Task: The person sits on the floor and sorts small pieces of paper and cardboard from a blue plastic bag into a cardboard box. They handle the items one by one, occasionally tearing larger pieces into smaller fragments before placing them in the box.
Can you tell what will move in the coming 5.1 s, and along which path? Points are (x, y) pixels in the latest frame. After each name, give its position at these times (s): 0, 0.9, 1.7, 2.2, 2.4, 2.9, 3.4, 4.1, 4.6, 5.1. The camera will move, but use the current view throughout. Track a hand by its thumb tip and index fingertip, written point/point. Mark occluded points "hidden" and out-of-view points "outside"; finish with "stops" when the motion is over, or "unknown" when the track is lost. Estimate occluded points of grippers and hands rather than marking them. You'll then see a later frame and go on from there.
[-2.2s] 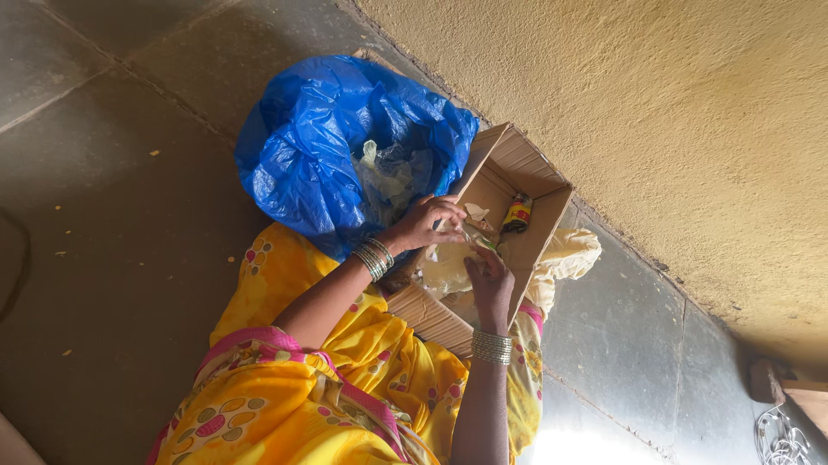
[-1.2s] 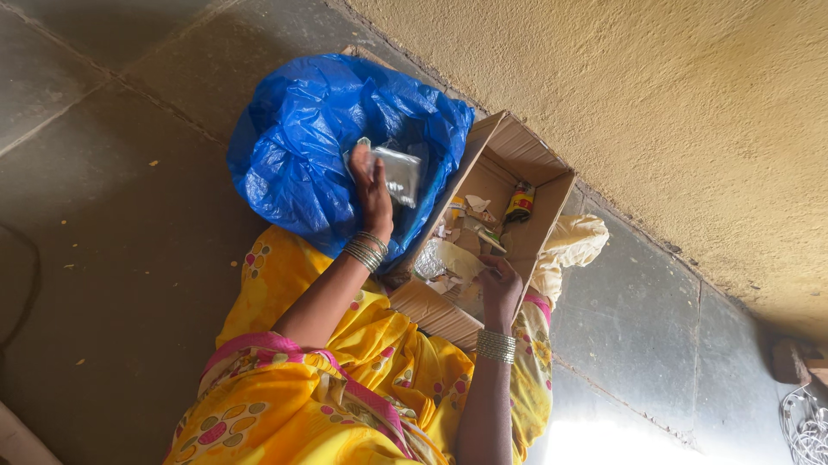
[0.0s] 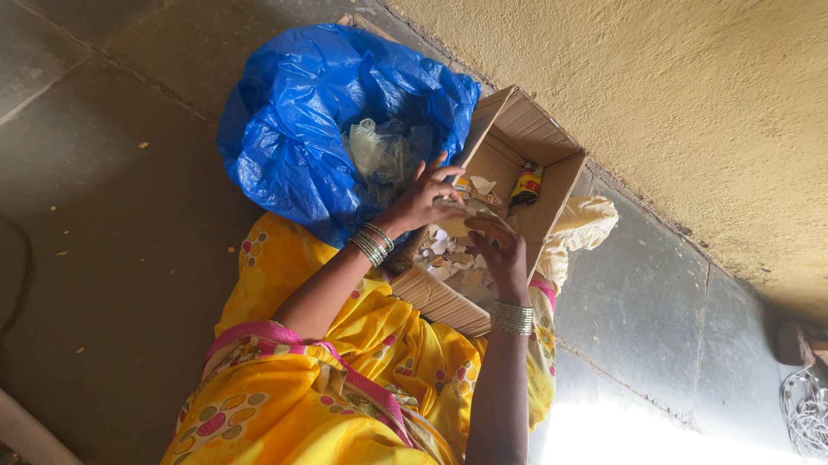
translucent plastic piece: (471, 213) (468, 213) (471, 204) (455, 187) (419, 168) hidden hidden hidden hidden hidden
yellow and white wrapper: (462, 186) (462, 186) (462, 186) (462, 186) (462, 186) (462, 186) (462, 186) (463, 197) (458, 180) (380, 131)
left hand: (460, 219)/(455, 207) (459, 234)/(462, 208) (459, 209)/(459, 168) (453, 198)/(458, 173) (414, 160)/(397, 126) (412, 163)/(390, 127) (432, 177)/(428, 159) (442, 185)/(436, 170) (449, 185)/(441, 180) (455, 189)/(446, 177)
right hand: (473, 238)/(470, 225) (484, 228)/(477, 216) (502, 228)/(491, 219) (484, 201)/(477, 187) (480, 190)/(474, 181) (417, 211)/(427, 193) (480, 248)/(469, 245) (452, 212)/(459, 204) (494, 235)/(498, 222) (494, 258)/(490, 256)

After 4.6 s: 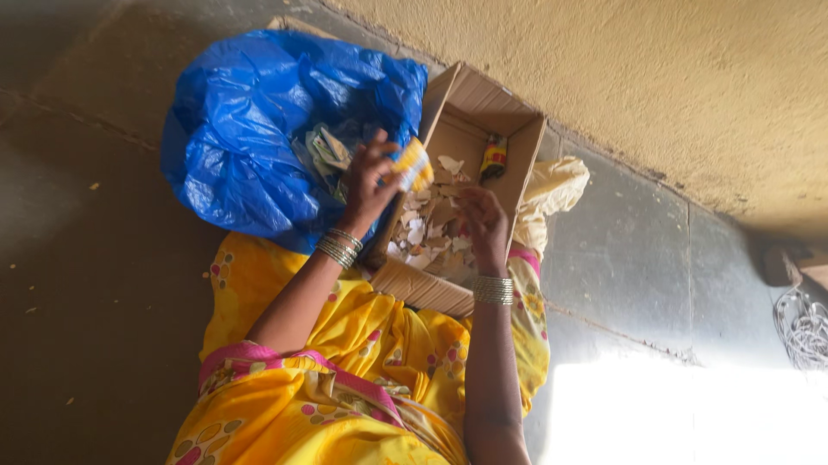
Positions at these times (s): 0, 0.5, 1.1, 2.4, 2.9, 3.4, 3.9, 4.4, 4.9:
yellow and white wrapper: (413, 164) (321, 133) stops
clear plastic film: hidden (451, 257) (418, 223) (353, 171) hidden hidden hidden hidden hidden
cloudy plastic scrap: hidden hidden hidden (427, 197) (357, 163) (330, 172) (330, 172) hidden hidden
whitish plastic scrap: hidden hidden hidden (407, 249) (402, 252) (399, 256) (399, 162) (339, 172) (339, 172)
yellow paper scrap: hidden hidden hidden (445, 258) (445, 258) (445, 258) (445, 258) (442, 243) (432, 193)
left hand: (406, 171)/(398, 168) (412, 173)/(401, 163) (422, 212)/(419, 205) (424, 199)/(419, 196) (375, 154)/(329, 122) (410, 177)/(402, 177) (404, 166)/(402, 160) (419, 181)/(410, 169) (422, 192)/(427, 187)
right hand: (463, 210)/(464, 196) (471, 232)/(468, 231) (450, 208)/(450, 198) (441, 217)/(459, 190) (407, 252)/(396, 240) (403, 251)/(390, 244) (461, 220)/(450, 208) (455, 249)/(451, 241) (467, 206)/(459, 200)

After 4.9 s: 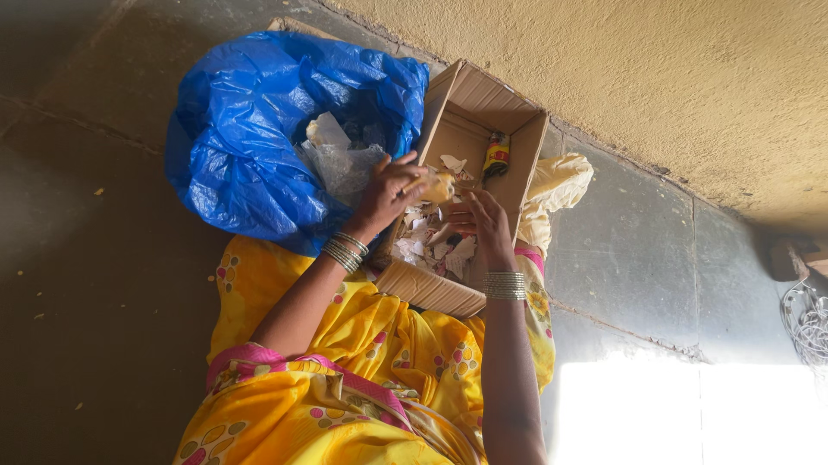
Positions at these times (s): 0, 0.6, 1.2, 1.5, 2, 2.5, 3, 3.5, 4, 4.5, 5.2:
yellow paper scrap: (435, 189) (345, 164) hidden hidden hidden hidden hidden hidden hidden hidden hidden
pale yellowish scrap: hidden hidden hidden hidden (400, 167) (333, 174) hidden hidden hidden hidden hidden
beige cardboard scrap: hidden hidden hidden hidden hidden hidden hidden (436, 224) (340, 141) (319, 142) hidden
red and white wrapper: hidden hidden hidden hidden hidden hidden hidden hidden (448, 235) (464, 205) (435, 204)
left hand: (424, 188)/(429, 183) (409, 163)/(404, 146) (374, 152)/(353, 129) (389, 160)/(372, 130) (401, 168)/(399, 164) (409, 183)/(409, 169) (392, 167)/(378, 134) (428, 208)/(424, 188) (359, 146)/(322, 124) (377, 155)/(355, 128) (426, 220)/(422, 187)
right hand: (470, 202)/(462, 196) (457, 245)/(452, 236) (467, 208)/(475, 191) (461, 219)/(474, 200) (446, 200)/(435, 190) (432, 197)/(422, 187) (446, 240)/(440, 232) (441, 213)/(431, 201) (448, 259)/(446, 249) (451, 231)/(462, 212) (436, 208)/(439, 203)

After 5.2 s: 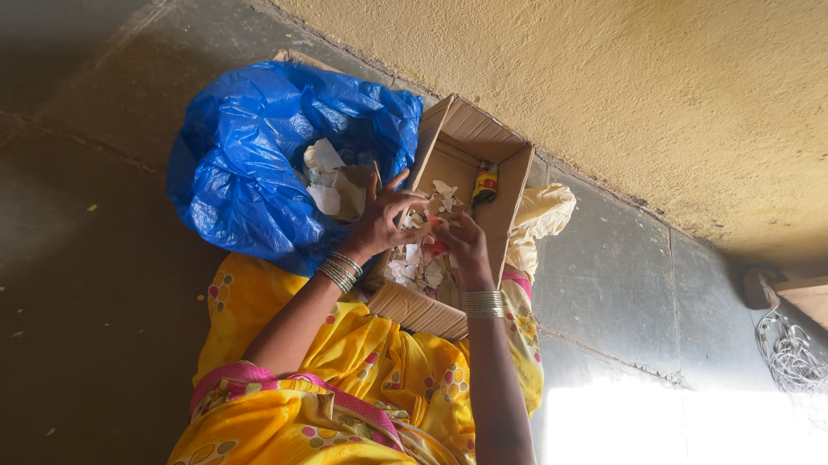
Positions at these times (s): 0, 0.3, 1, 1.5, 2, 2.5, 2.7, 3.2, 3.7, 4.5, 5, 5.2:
red and white wrapper: (435, 223) (417, 232) (323, 164) stops
pale yellow plastic strip: hidden hidden hidden (429, 224) (430, 228) (359, 158) hidden hidden hidden hidden hidden hidden
small blue scrap: (470, 242) (470, 242) (470, 242) hidden hidden hidden hidden (407, 221) (349, 179) (338, 204) stops
left hand: (427, 239)/(423, 207) (420, 221)/(420, 210) (379, 193)/(375, 163) (426, 243)/(425, 222) (428, 251)/(420, 240) (381, 186)/(353, 156) (391, 196)/(382, 176) (410, 212)/(417, 199) (379, 183)/(379, 159) (420, 222)/(419, 221) (387, 187)/(377, 163) (407, 206)/(404, 201)
right hand: (437, 227)/(439, 223) (426, 211)/(426, 207) (448, 282)/(442, 276) (439, 244)/(432, 230) (448, 233)/(438, 221) (462, 263)/(456, 262) (461, 259)/(459, 255) (432, 220)/(424, 205) (405, 296)/(387, 270) (425, 250)/(426, 239) (413, 303)/(411, 298) (423, 275)/(422, 267)

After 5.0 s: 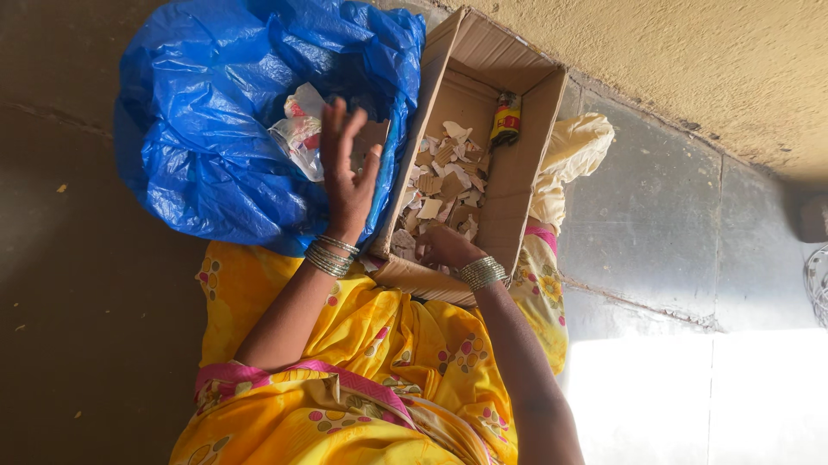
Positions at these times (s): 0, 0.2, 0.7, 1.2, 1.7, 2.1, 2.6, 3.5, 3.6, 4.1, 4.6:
off-white paper scrap: hidden hidden (434, 190) (446, 181) (397, 144) (343, 126) stops
small tan cardboard strip: hidden hidden hidden hidden hidden hidden hidden (439, 189) (434, 179) (375, 140) (295, 88)
left hand: (379, 144)/(363, 112) (407, 163)/(402, 156) (423, 203)/(417, 199) (435, 196)/(423, 156) (382, 148)/(383, 134) (355, 128)/(303, 93) (374, 141)/(380, 128) (429, 203)/(418, 202) (426, 189)/(417, 192) (434, 191)/(427, 189) (430, 197)/(429, 181)
right hand: (422, 260)/(419, 254) (432, 230)/(431, 221) (440, 208)/(439, 200) (460, 196)/(458, 188) (418, 175)/(412, 159) (448, 167)/(443, 162) (422, 237)/(428, 221) (483, 186)/(484, 185) (489, 191)/(489, 190) (437, 207)/(430, 195) (442, 201)/(432, 189)

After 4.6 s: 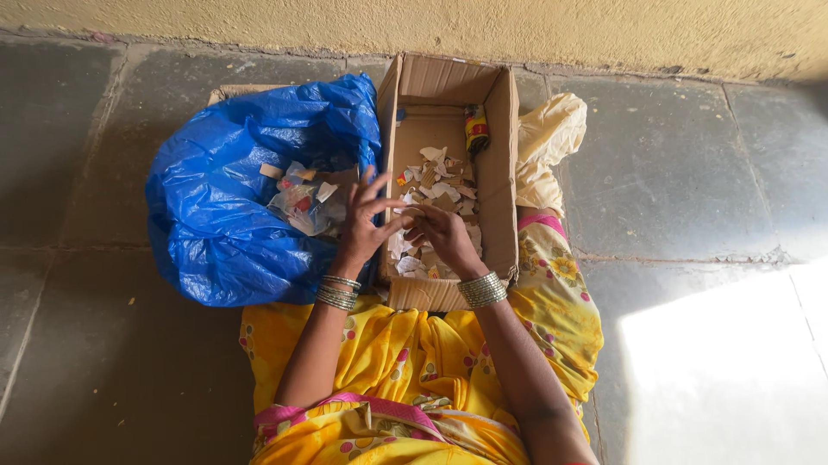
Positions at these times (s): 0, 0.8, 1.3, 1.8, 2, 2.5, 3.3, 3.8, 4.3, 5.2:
white paper scrap: hidden (408, 208) (418, 212) (326, 169) (294, 175) (294, 175) (294, 175) (294, 175) hidden hidden
black and white printed scrap: hidden hidden hidden (417, 228) (414, 215) (404, 203) (288, 210) hidden hidden hidden
notched cardboard scrap: hidden hidden hidden hidden hidden hidden hidden (422, 236) (337, 178) hidden
pale pink paper scrap: hidden hidden hidden hidden hidden hidden hidden (424, 224) (413, 237) (292, 205)
left hand: (407, 221)/(402, 208) (354, 192)/(347, 180) (414, 228)/(405, 208) (340, 185)/(316, 167) (408, 221)/(397, 208) (400, 206)/(392, 210) (353, 191)/(345, 179) (410, 224)/(404, 218) (327, 188)/(303, 173) (352, 194)/(335, 177)
right hand: (418, 221)/(409, 214) (402, 248)/(400, 225) (421, 227)/(416, 227) (421, 230)/(414, 226) (415, 223)/(411, 214) (412, 215)/(411, 208) (407, 222)/(410, 211) (423, 231)/(420, 230) (416, 236)/(412, 229) (413, 244)/(398, 235)

